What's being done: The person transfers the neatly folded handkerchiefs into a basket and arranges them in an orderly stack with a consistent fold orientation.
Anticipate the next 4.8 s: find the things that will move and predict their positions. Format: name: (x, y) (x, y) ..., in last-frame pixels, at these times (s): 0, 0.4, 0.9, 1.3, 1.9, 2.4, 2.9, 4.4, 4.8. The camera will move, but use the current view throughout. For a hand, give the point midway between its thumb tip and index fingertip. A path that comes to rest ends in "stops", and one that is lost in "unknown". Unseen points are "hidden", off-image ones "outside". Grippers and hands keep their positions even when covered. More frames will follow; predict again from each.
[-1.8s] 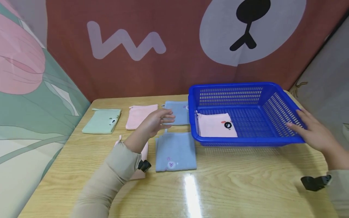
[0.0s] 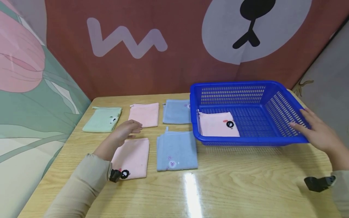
left hand: (142, 126) (136, 127) (129, 130) (124, 131) (122, 137) (122, 141) (123, 142) (123, 141) (122, 139)

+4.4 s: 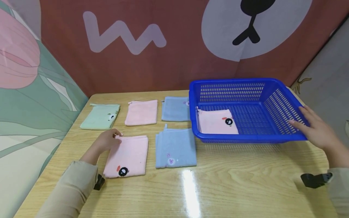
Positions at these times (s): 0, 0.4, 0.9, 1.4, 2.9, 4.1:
folded pink handkerchief with black emblem: (128, 156) (128, 156) (128, 154) (129, 151) (136, 129) (153, 122)
left hand: (122, 139) (121, 136) (121, 134) (122, 131) (123, 113) (137, 106)

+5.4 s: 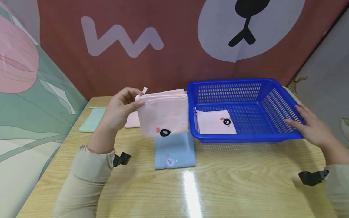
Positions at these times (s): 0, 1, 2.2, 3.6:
folded pink handkerchief with black emblem: (164, 114) (177, 108) (194, 105) hidden
left hand: (143, 98) (156, 91) (176, 88) unknown

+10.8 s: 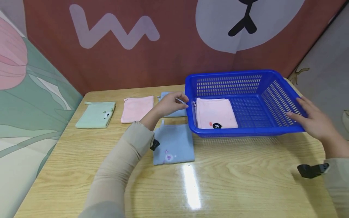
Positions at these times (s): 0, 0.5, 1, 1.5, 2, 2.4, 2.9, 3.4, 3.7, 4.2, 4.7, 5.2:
left hand: (190, 104) (183, 108) (174, 115) (169, 120) (166, 124) stops

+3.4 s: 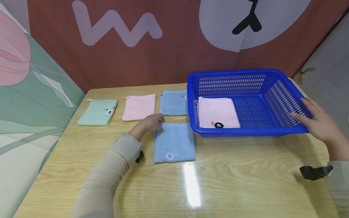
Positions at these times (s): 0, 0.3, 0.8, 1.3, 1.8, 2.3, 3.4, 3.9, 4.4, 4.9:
folded blue handkerchief with rabbit emblem: (174, 142) (174, 142) (174, 142) (175, 142) (175, 143) (174, 142) (165, 125) (165, 121) (165, 109) (160, 99)
left hand: (166, 127) (166, 127) (167, 127) (167, 127) (167, 125) (166, 123) (154, 112) (152, 107) (147, 97) (142, 89)

